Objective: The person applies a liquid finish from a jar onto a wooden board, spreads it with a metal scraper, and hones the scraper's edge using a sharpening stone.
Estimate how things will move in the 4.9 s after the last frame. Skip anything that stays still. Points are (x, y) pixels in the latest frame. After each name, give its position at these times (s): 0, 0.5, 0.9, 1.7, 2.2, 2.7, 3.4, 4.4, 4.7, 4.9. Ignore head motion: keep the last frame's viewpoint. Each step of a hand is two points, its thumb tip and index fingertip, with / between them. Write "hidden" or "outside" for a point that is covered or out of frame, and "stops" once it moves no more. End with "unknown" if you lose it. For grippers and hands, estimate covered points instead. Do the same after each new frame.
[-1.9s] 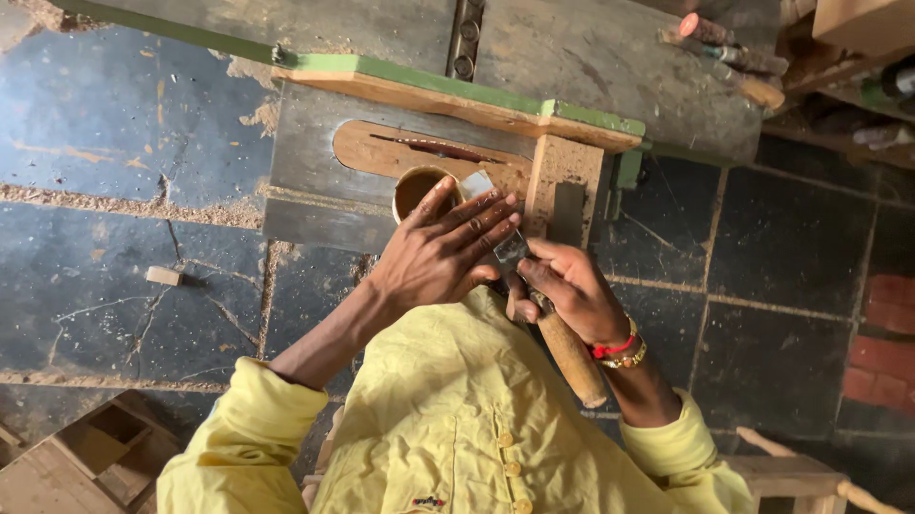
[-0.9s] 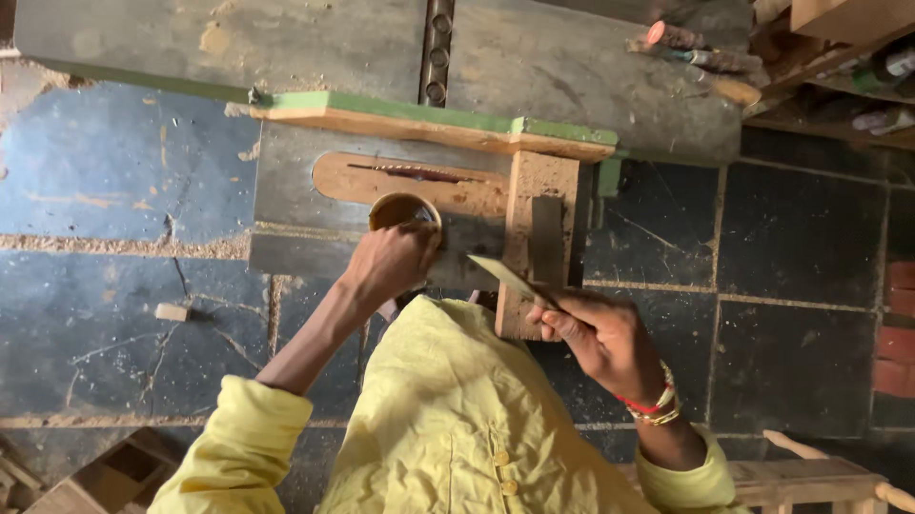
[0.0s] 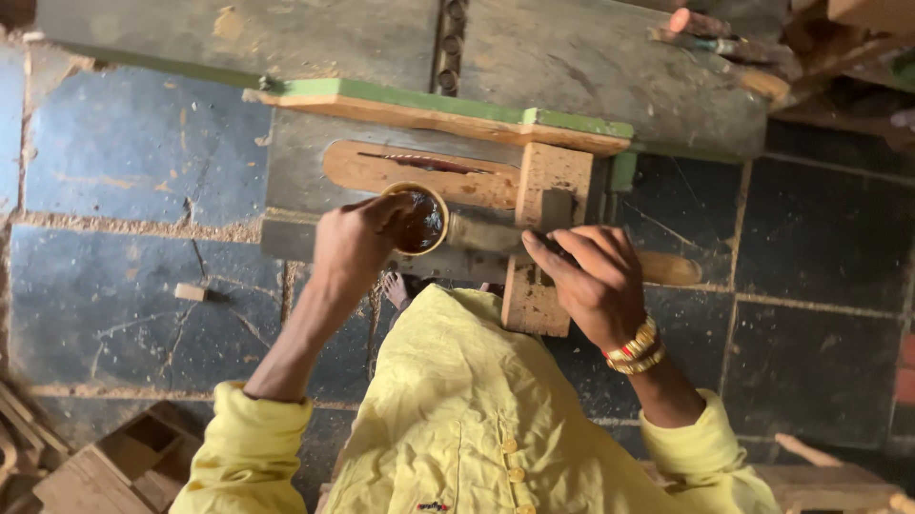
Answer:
wide chisel with wooden handle: (566, 248) (529, 236) (530, 253) (559, 295) (596, 308) (602, 318) (531, 257) (517, 242) (538, 250) (546, 259)
left hand: (401, 216)/(411, 197) (438, 234)/(429, 191) (421, 228)/(417, 186) (479, 303)/(547, 293) (558, 358)/(594, 333) (586, 356)/(597, 336) (498, 328)/(525, 309) (515, 318)/(467, 246) (538, 314)/(509, 234) (544, 311)/(526, 232)
right hand: (566, 258)/(529, 234) (505, 238)/(485, 221) (522, 255)/(508, 235) (551, 295)/(563, 290) (572, 312)/(587, 306) (577, 310)/(592, 307) (533, 265)/(541, 243) (518, 260)/(521, 239) (535, 263)/(537, 241) (542, 272)/(546, 252)

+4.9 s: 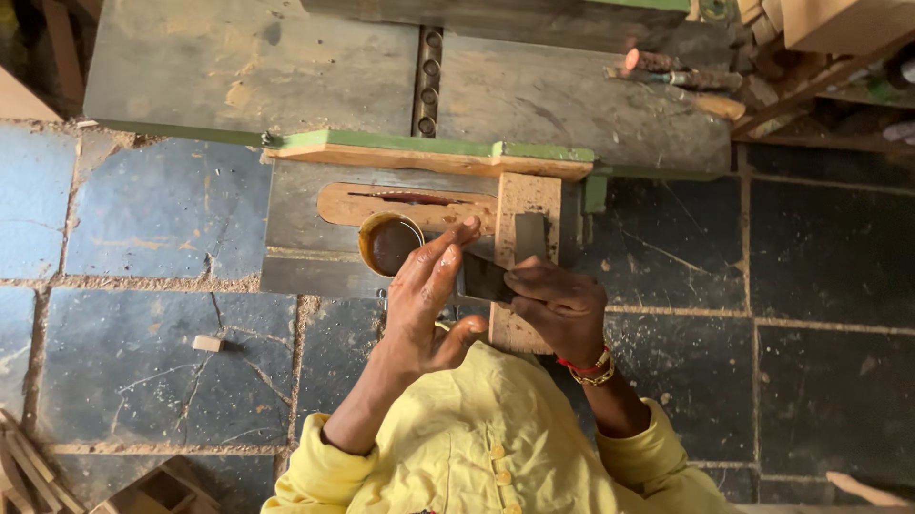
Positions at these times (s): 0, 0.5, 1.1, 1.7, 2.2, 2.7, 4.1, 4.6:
wide chisel with wooden handle: (515, 286) (531, 298) (582, 323) (644, 332) (688, 324) (697, 323) (698, 315) (691, 316)
left hand: (491, 322)/(454, 243) (465, 313)/(481, 230) (531, 334)/(558, 327) (591, 310)/(611, 317) (649, 317)/(668, 306) (659, 320)/(681, 306) (665, 320)/(682, 295) (654, 303)/(670, 297)
right hand: (513, 298)/(513, 279) (533, 311)/(536, 298) (565, 334)/(573, 322) (621, 342)/(631, 331) (660, 333)/(675, 325) (670, 332)/(683, 325) (671, 322)/(683, 313) (667, 324)/(680, 315)

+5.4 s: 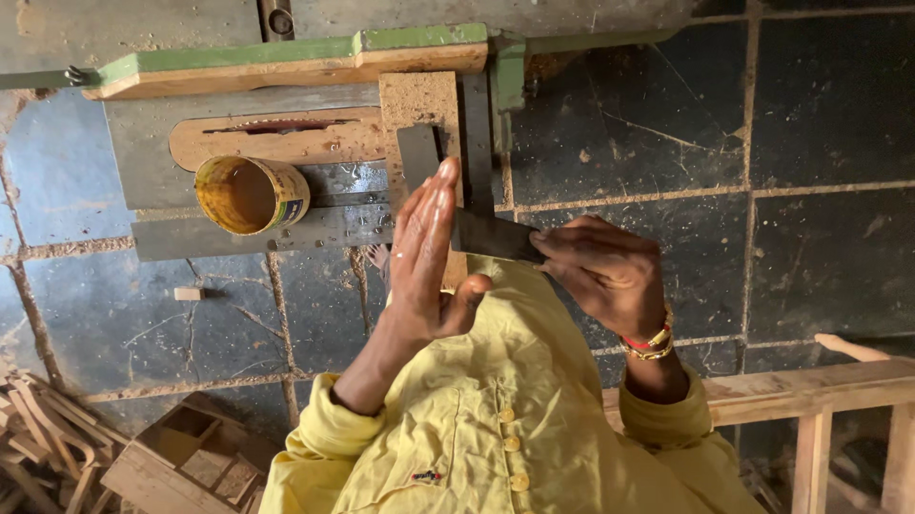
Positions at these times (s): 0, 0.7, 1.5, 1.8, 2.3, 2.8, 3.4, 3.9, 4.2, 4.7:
wide chisel with wooden handle: (540, 244) (524, 223) (557, 235) (581, 238) (585, 222) (550, 214) (520, 207) (500, 270) (488, 325) (500, 308)
grey rectangular sharpening stone: (420, 166) (420, 166) (409, 167) (401, 158) (421, 178) (448, 184) (433, 178) stops
left hand: (488, 281)/(449, 189) (482, 274)/(429, 185) (431, 176)/(381, 131) (428, 162)/(366, 112) (441, 211)/(393, 184) (486, 265)/(452, 218) (493, 179)/(496, 128) (527, 231)/(546, 191) (529, 335)/(490, 317) (537, 286)/(520, 282)
right hand: (550, 256)/(540, 237) (537, 238)/(530, 215) (554, 245)/(556, 220) (579, 249)/(582, 226) (581, 235)/(577, 216) (522, 199)/(541, 209) (519, 231)/(523, 212) (507, 337)/(528, 291) (474, 376)/(497, 338) (494, 353)/(497, 319)

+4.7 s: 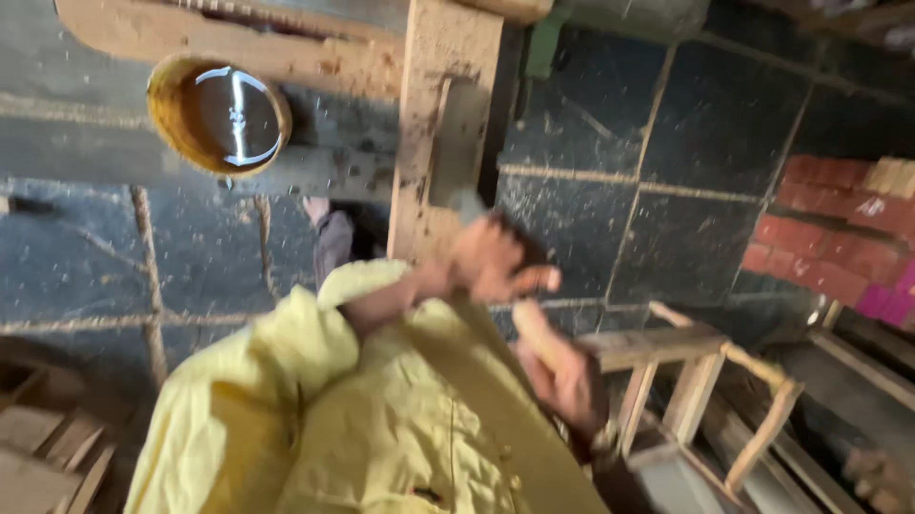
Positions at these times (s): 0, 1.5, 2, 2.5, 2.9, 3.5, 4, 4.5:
wide chisel with wooden handle: (515, 293) (529, 281) (522, 302) (543, 273) (531, 264) (539, 180) (542, 273) (542, 294)
left hand: (562, 270)/(513, 264) (563, 242)/(545, 224) (562, 256)/(552, 217) (573, 223)/(562, 194) (562, 207)/(536, 184) (567, 157)/(515, 165) (566, 234)/(516, 231) (559, 254)/(531, 250)
right hand: (522, 339)/(524, 305) (548, 329)/(544, 291) (557, 334)/(547, 302) (565, 305)/(552, 277) (545, 296)/(535, 265) (554, 248)/(548, 220) (552, 305)/(548, 267) (559, 335)/(547, 309)

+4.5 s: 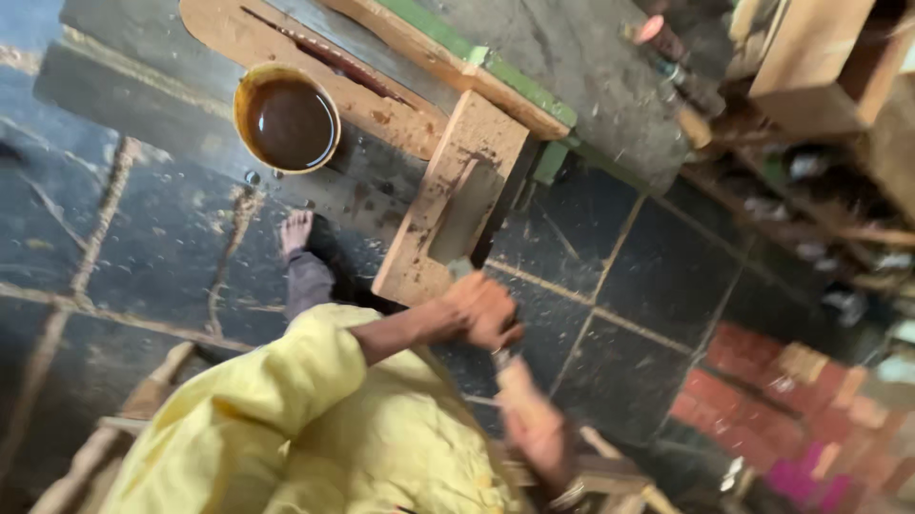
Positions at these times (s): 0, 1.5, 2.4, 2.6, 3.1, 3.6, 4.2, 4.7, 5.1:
wide chisel with wooden handle: (500, 354) (512, 301) (494, 346) (520, 256) (515, 297) (501, 350) (526, 254) (504, 312) (490, 329)
left hand: (519, 324)/(494, 315) (522, 294)/(490, 293) (515, 300)/(482, 294) (537, 254)/(506, 249) (532, 278)/(503, 272) (523, 304)/(492, 300) (542, 233)/(514, 231) (525, 276)/(497, 274) (517, 275)/(488, 274)
right hand: (512, 392)/(508, 366) (512, 363)/(511, 341) (511, 374)/(507, 337) (523, 330)/(522, 301) (519, 370)/(518, 334) (519, 380)/(515, 348) (520, 314)/(519, 287) (506, 365)/(509, 327) (498, 362)/(502, 338)

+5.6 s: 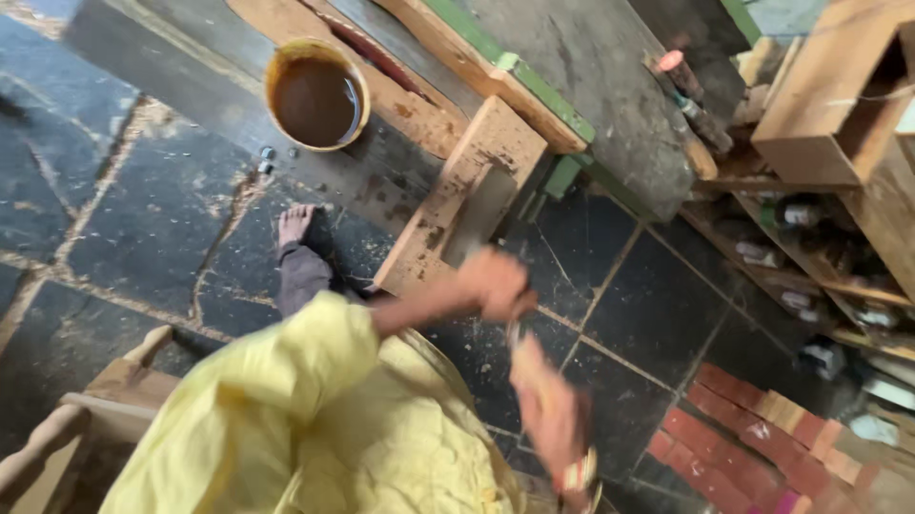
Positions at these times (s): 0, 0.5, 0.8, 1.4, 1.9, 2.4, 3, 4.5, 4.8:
wide chisel with wooden handle: (515, 331) (536, 300) (592, 335) (536, 373) (546, 381) (544, 383) (522, 330) (519, 366) (513, 359)
grey rectangular sharpening stone: (480, 214) (480, 214) (480, 215) (479, 216) (479, 219) (479, 223) (479, 223) (442, 157) (428, 168)
left hand: (534, 287)/(500, 287) (544, 277)/(540, 251) (484, 269)/(492, 211) (493, 243)/(496, 207) (586, 308)/(565, 292) (501, 295)/(498, 287) (477, 277)/(494, 266) (478, 169)/(473, 111) (438, 202)/(429, 161)
right hand: (526, 365)/(523, 332) (537, 347)/(557, 318) (564, 387)/(593, 365) (516, 420)/(556, 412) (513, 412)/(554, 405) (519, 426)/(561, 425) (518, 342)/(546, 342) (502, 375)/(513, 368) (498, 368)/(513, 357)

